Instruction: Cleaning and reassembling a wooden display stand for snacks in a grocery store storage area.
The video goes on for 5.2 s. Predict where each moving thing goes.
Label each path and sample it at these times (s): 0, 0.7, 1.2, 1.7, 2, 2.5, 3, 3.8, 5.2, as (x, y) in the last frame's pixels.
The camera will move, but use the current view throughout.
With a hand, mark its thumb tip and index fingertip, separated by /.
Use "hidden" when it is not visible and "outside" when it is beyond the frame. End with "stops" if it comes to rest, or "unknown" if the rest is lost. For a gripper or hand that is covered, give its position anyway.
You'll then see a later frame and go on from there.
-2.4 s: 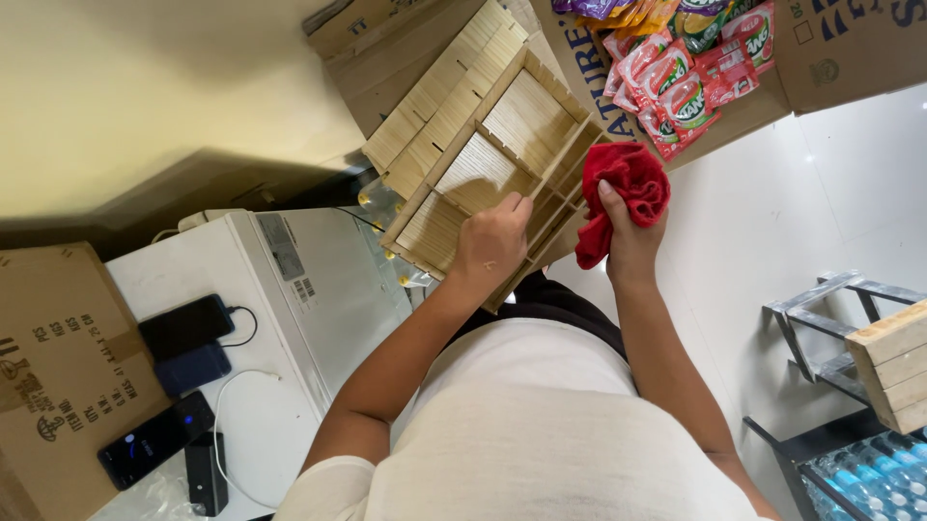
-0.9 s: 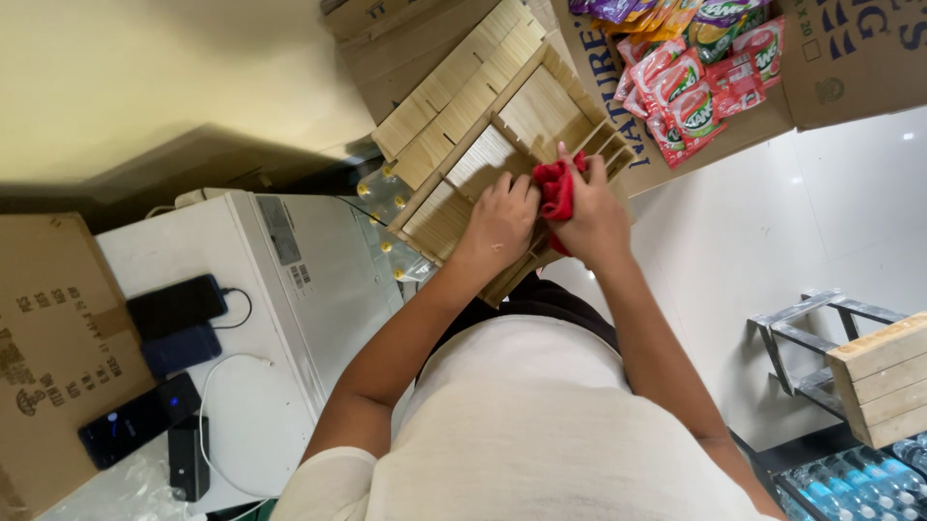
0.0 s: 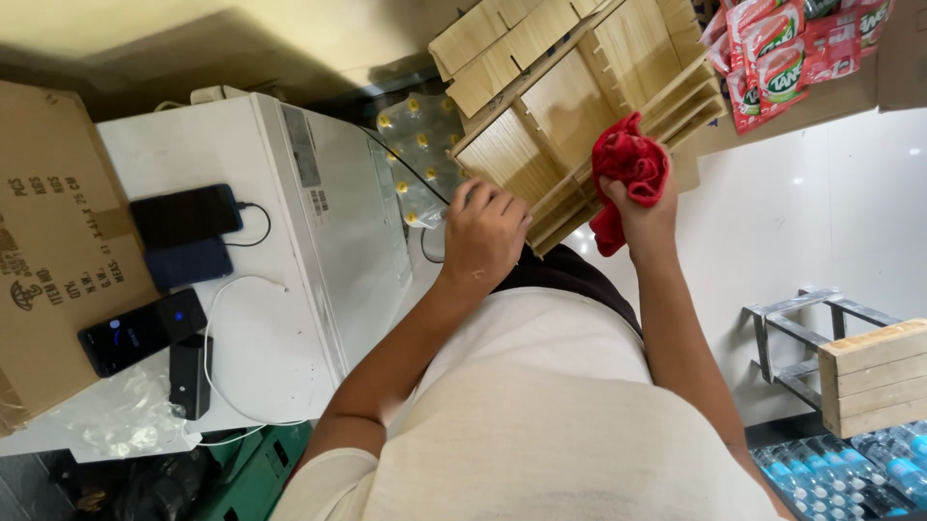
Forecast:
red cloth: (629, 171) (620, 171) (601, 164) (555, 197) (576, 173) (572, 80) (578, 74) (852, 299) (769, 363)
slotted wooden divider: (530, 43) (530, 43) (530, 43) (530, 43) (530, 43) (552, 22) (557, 25) (861, 211) (680, 311)
left hand: (529, 218)/(521, 212) (524, 205)/(523, 214) (529, 197)/(517, 207) (518, 214)/(504, 205) (484, 168)/(477, 165) (498, 89)/(485, 34) (496, 75)/(487, 44) (676, 340)/(712, 319) (721, 395)/(709, 351)
right hand: (599, 187)/(630, 150) (594, 185)/(618, 156) (581, 178)/(600, 151) (549, 220)/(550, 176) (546, 183)/(556, 141) (529, 76)/(608, 37) (538, 66)/(606, 42) (810, 277)/(862, 248) (772, 336)/(782, 325)

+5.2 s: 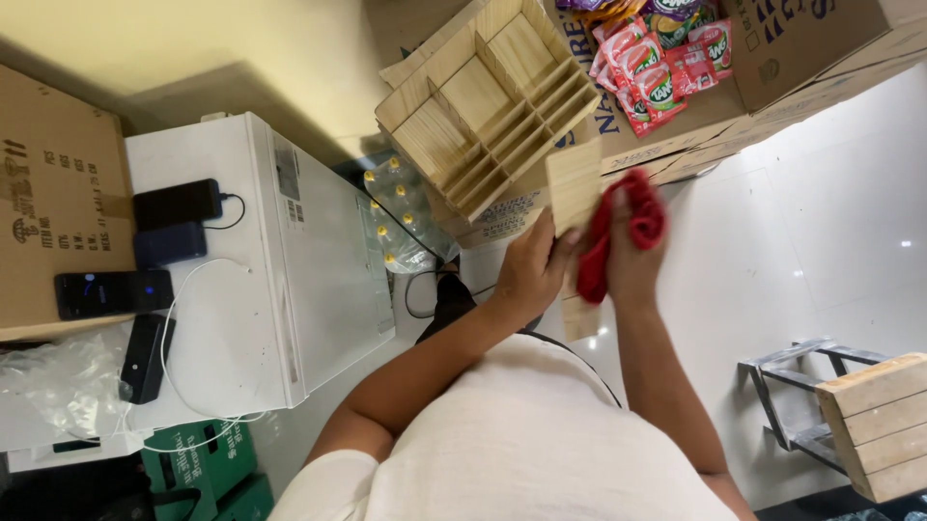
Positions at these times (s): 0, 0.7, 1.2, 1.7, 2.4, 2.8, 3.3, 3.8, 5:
red cloth: (626, 224) (454, 182) (430, 195) (517, 169) (526, 159) (542, 117) (573, 106) (564, 98) (527, 89)
slotted wooden divider: (577, 232) (420, 160) (338, 107) (404, 67) (494, 76) (507, 63) (504, 75) (504, 75) (498, 81)
left hand: (578, 240)/(568, 210) (398, 155)/(414, 155) (370, 121)/(331, 105) (419, 62)/(422, 25) (481, 100)/(473, 97) (496, 88)/(491, 77) (498, 91)/(508, 64) (498, 85)/(507, 63) (494, 98)/(495, 107)
right hand: (614, 189)/(631, 191) (422, 185)/(458, 144) (419, 201)/(436, 192) (497, 167)/(517, 150) (503, 147)/(532, 143) (515, 110)/(543, 104) (547, 102)/(574, 91) (538, 97)/(569, 80) (506, 90)/(534, 74)

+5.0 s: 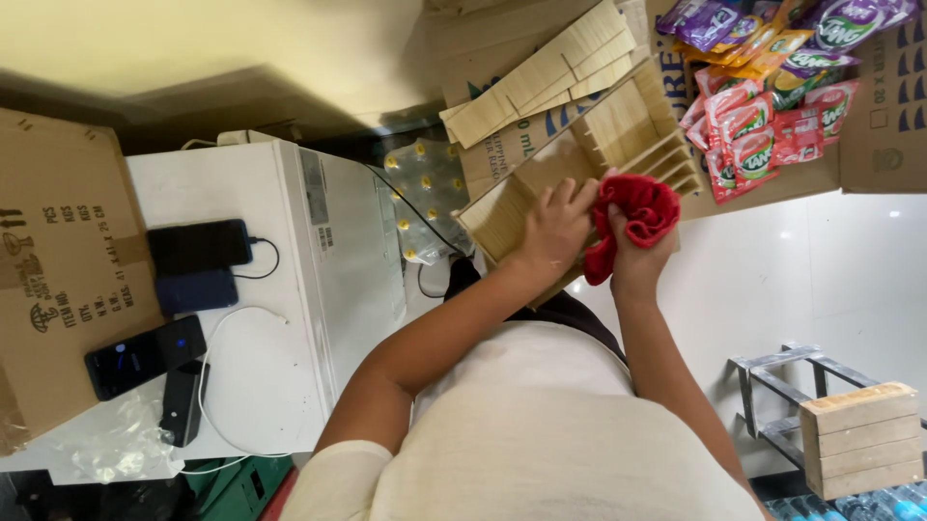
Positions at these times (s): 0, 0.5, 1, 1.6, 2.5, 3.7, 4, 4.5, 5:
red cloth: (634, 214) (630, 186) (588, 191) (527, 174) (586, 180) (643, 285) (637, 290) (646, 283) (612, 289)
wooden display stand: (579, 181) (580, 184) (570, 176) (564, 180) (589, 200) stops
slotted wooden divider: (597, 188) (589, 192) (570, 182) (566, 170) hidden (610, 240) stops
slotted wooden divider: (536, 74) (536, 74) (536, 74) (549, 71) (614, 115) (598, 251) (606, 257) (606, 269) (573, 281)
left hand: (589, 205)/(587, 214) (587, 202)/(580, 219) (539, 190)/(540, 198) (496, 123)/(481, 89) (540, 253)/(541, 238) (632, 310)/(607, 281) (618, 313)/(588, 290) (619, 340)/(607, 326) (569, 362)/(558, 339)
right hand: (609, 211)/(645, 196) (608, 186)/(649, 157) (561, 188)/(596, 166) (504, 168)/(540, 151) (555, 179)/(575, 155) (624, 293)/(653, 261) (607, 317)/(630, 268) (615, 291)/(635, 246) (590, 292)/(611, 249)

